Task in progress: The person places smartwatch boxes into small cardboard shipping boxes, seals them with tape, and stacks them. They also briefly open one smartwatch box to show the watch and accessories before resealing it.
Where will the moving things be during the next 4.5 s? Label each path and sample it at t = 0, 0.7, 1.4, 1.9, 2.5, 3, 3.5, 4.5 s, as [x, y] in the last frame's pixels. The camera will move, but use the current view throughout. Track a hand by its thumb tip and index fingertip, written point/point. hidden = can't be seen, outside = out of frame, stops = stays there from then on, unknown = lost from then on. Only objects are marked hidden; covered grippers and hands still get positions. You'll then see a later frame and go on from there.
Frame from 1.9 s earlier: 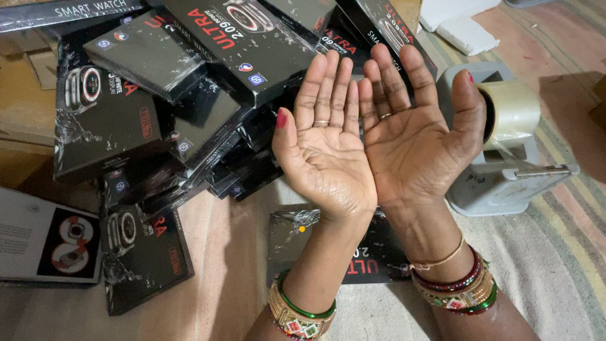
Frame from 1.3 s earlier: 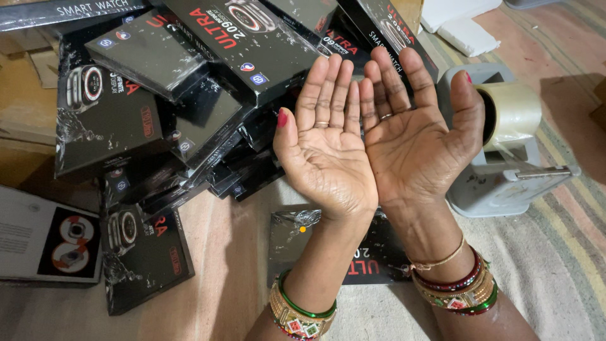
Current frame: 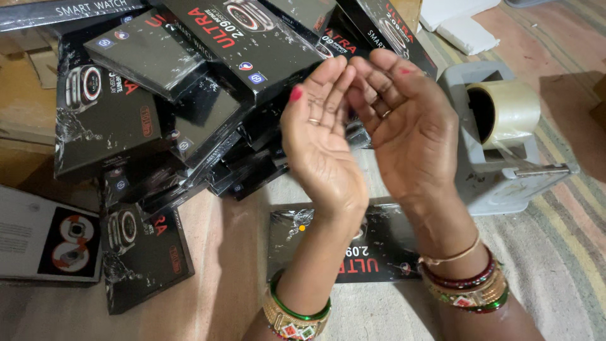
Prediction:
black Ultra smartwatch box: [348, 244] [348, 244] [346, 240] [363, 245] [577, 97] [480, 91] [509, 148] [524, 176]
small brown cardboard shipping box: hidden hidden outside outside outside [335, 276] [325, 265] [306, 272]
left hand: [290, 98]/[329, 61] [265, 70]/[282, 58] outside outside outside [275, 315]/[231, 281] [418, 276]/[380, 221] [409, 258]/[362, 192]
right hand: [411, 71]/[382, 57] [324, 212]/[318, 147] [387, 292]/[339, 200] [382, 289]/[361, 222] [566, 122]/[518, 101] [491, 116]/[487, 95] [511, 160]/[591, 110] [471, 184]/outside

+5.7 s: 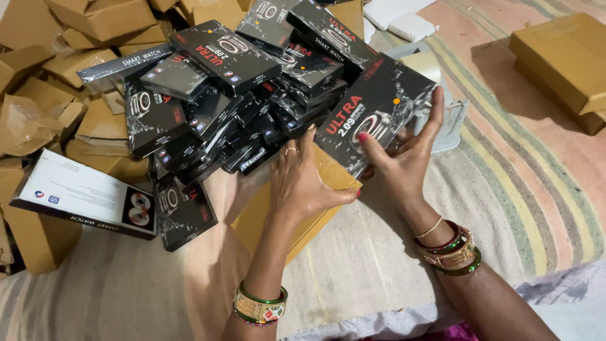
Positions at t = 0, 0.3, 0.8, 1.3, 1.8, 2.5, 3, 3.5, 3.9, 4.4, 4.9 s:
black Ultra smartwatch box: [374, 114] [357, 121] [332, 162] [349, 142] [350, 146] hidden hidden hidden hidden hidden hidden
small brown cardboard shipping box: [292, 207] [286, 206] [284, 200] [303, 175] [301, 171] [293, 179] [299, 187] [300, 186] [298, 191] [295, 193] [293, 189]
left hand: [353, 195]/[307, 124] [346, 198]/[298, 125] [345, 200]/[310, 127] [341, 196]/[312, 116] [321, 201]/[301, 118] [323, 203]/[309, 123] [365, 193]/[337, 138] [353, 204]/[333, 130] [351, 207]/[341, 139] [349, 206]/[342, 155] [347, 200]/[340, 156]
right hand: [362, 139]/[441, 88] [376, 134]/[414, 104] [352, 151]/[344, 157] [359, 150]/[356, 138] [360, 150]/[356, 149] [348, 157]/[348, 164] [366, 142]/[374, 131] [352, 158]/[355, 152] [349, 159]/[354, 150] [351, 166]/[354, 146] [428, 91]/[454, 88]

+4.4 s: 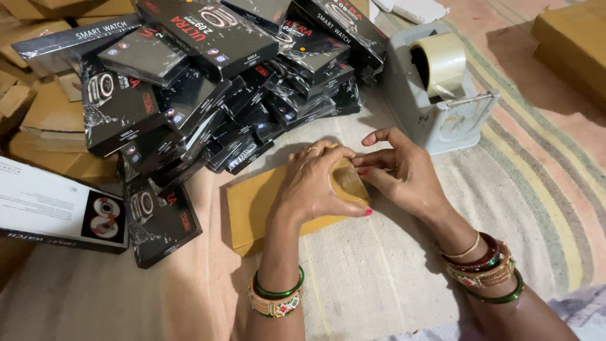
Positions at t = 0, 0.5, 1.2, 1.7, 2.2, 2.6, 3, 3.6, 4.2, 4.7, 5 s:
small brown cardboard shipping box: [297, 199] [294, 194] [294, 194] [294, 193] [272, 190] [271, 200] [264, 208] [277, 196] [323, 167] [317, 187] [318, 186]
strip of clear tape: hidden [460, 88] [466, 93] [464, 105] [464, 102] [281, 144] [267, 135] [269, 121] hidden hidden hidden
left hand: [362, 215]/[352, 155] [359, 208]/[350, 156] [359, 211]/[351, 159] [360, 203]/[350, 153] [330, 167]/[251, 109] [302, 189]/[248, 121] [302, 193]/[244, 125] [310, 195]/[228, 113] [298, 221]/[270, 190] [292, 194]/[263, 166] [285, 195]/[273, 171]
right hand: [365, 169]/[368, 145] [459, 82]/[488, 79] [495, 87]/[499, 97] [465, 110]/[472, 112] [468, 118]/[472, 108] [303, 144]/[304, 127] [280, 136]/[303, 25] [289, 134]/[287, 107] [404, 121]/[389, 114] [355, 163]/[361, 128] [349, 168]/[357, 129]

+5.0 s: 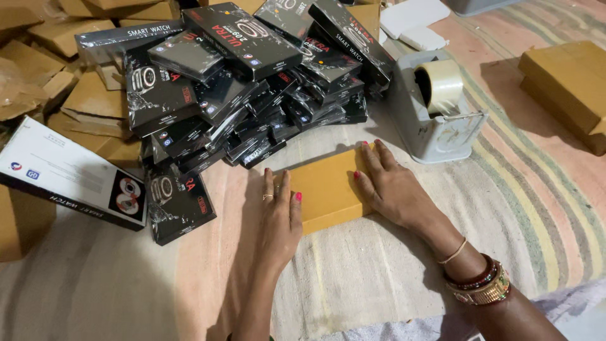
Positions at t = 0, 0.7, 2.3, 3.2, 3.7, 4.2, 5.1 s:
small brown cardboard shipping box: [327, 189] [322, 191] [336, 184] [475, 119] hidden hidden hidden
left hand: [296, 196]/[285, 173] [302, 199]/[266, 178] [313, 195]/[301, 174] [275, 195]/[270, 179] [284, 193]/[279, 182] [325, 108]/[325, 103] [306, 106]/[309, 110]
right hand: [357, 174]/[365, 141] [346, 184]/[365, 149] [370, 176]/[383, 146] [577, 124]/[603, 89] unknown

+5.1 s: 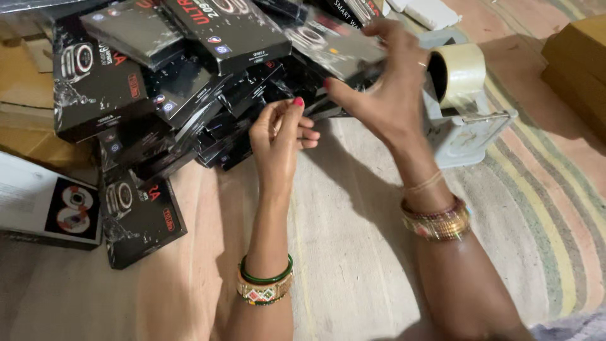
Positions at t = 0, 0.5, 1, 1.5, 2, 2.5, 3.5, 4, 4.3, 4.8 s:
black Ultra smartwatch box: [331, 43] [362, 165] [328, 186] [325, 169] [324, 159] [336, 155] [367, 164] [444, 180] [512, 164] [470, 191]
small brown cardboard shipping box: hidden hidden hidden outside outside [225, 35] [286, 211] [298, 207] [294, 200] [291, 198]
left hand: [296, 102]/[301, 104] [327, 149]/[314, 123] [283, 187]/[275, 193] [247, 106]/[239, 115] outside outside [317, 250]/[274, 164] [294, 225]/[307, 188] [344, 200]/[336, 152] [375, 192]/[354, 162]
right hand: [336, 89]/[370, 34] [366, 229]/[397, 145] [370, 230]/[305, 146] [337, 205]/[310, 144] [335, 198]/[311, 139] [345, 196]/[321, 137] [383, 217]/[384, 134] [470, 232]/[485, 167] [536, 237]/[555, 152] [509, 252]/[513, 168]

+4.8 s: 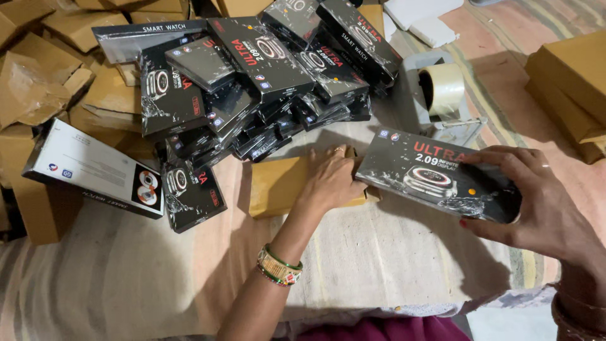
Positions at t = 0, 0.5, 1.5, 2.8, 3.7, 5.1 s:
black Ultra smartwatch box: [437, 176] [436, 172] [431, 163] [435, 173] [389, 164] [379, 163]
small brown cardboard shipping box: [305, 184] [306, 184] [309, 188] [317, 186] [333, 186] [331, 186]
left hand: [373, 181]/[358, 157] [375, 202]/[357, 161] [368, 202]/[350, 170] [376, 208]/[362, 149] [380, 206]/[375, 124] [384, 190]/[374, 120]
right hand: [469, 224]/[473, 161] [473, 216]/[473, 151] [460, 208]/[461, 148] [480, 200]/[457, 147] [392, 171]/[401, 129] [386, 161]/[377, 166]

